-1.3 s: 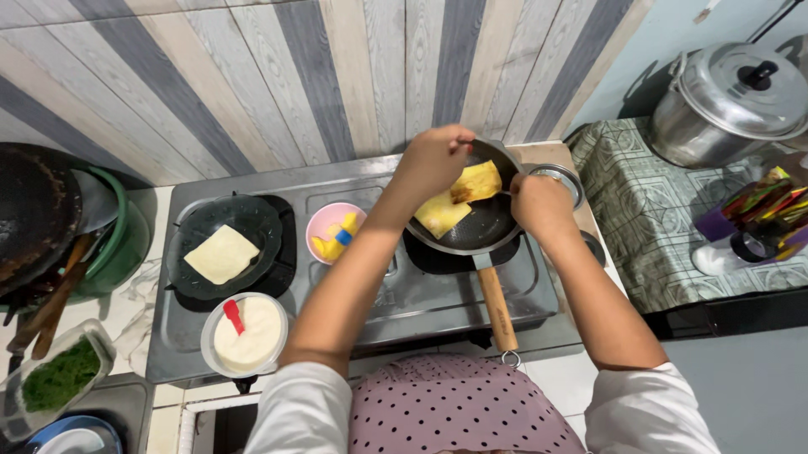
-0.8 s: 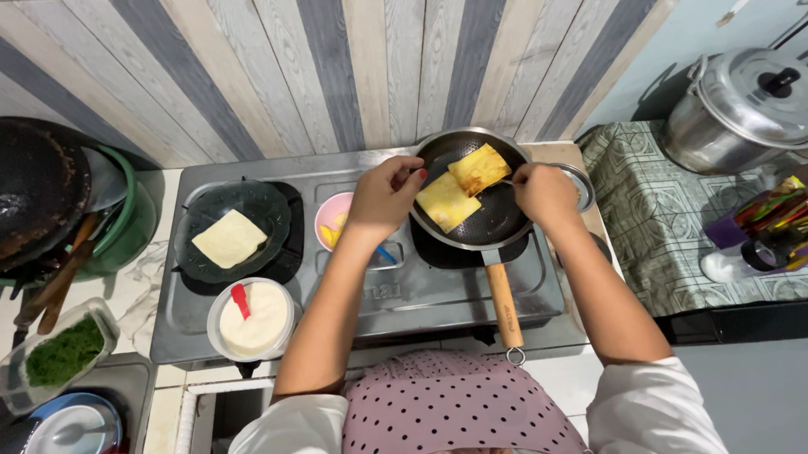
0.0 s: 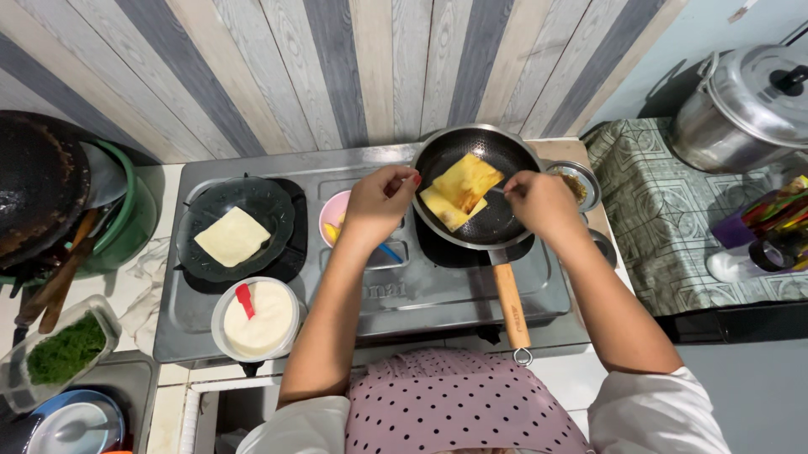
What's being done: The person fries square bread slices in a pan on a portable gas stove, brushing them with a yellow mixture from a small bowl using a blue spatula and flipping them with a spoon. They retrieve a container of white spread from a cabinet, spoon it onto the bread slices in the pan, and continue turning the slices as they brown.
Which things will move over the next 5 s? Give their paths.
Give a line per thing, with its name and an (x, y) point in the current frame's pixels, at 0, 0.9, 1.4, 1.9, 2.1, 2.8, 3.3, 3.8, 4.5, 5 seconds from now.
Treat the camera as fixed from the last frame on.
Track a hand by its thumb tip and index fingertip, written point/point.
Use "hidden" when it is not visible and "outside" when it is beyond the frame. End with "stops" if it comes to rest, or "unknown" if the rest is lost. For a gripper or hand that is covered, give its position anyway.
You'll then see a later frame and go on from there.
browned square bread slice: (466, 182) (450, 198) stops
metal spoon: (497, 190) (512, 183) (489, 155) (473, 154) (480, 152) (499, 181) (482, 158) (457, 152) (478, 171) (477, 159)
left hand: (416, 178)/(415, 176) (413, 188)/(411, 184) (440, 181)/(431, 174) (432, 177)/(420, 178) (430, 180)/(417, 181) (416, 185)/(404, 184) (422, 184)/(412, 182) (403, 182)/(396, 184) (399, 183)/(391, 183) (416, 185)/(407, 185)
right hand: (510, 194)/(510, 189) (533, 187)/(531, 185) (483, 193)/(494, 184) (476, 192)/(487, 186) (480, 193)/(492, 185) (519, 184)/(519, 178) (492, 177)/(503, 171) (462, 174)/(469, 173) (495, 178)/(500, 173) (481, 191)/(489, 184)

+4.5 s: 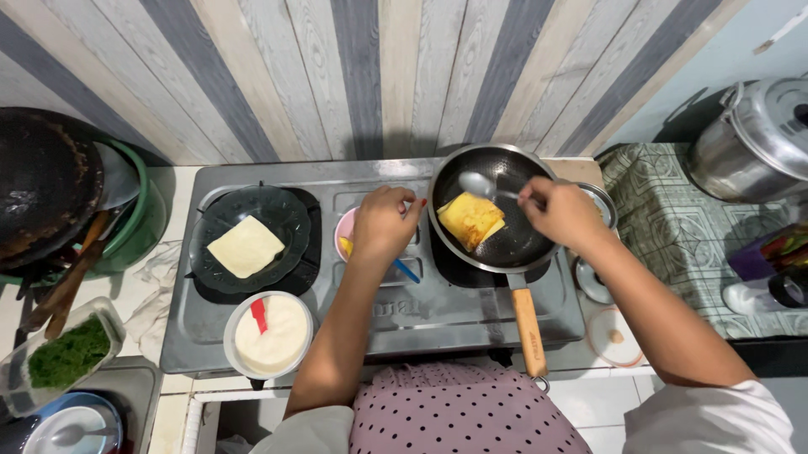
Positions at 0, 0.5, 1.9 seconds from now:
metal spoon: (501, 193) (499, 179) (455, 175)
left hand: (422, 202)/(414, 201) (440, 204)/(430, 204) (432, 209)/(423, 212)
right hand: (518, 201)/(524, 196) (502, 212)/(510, 205) (479, 195)/(484, 182)

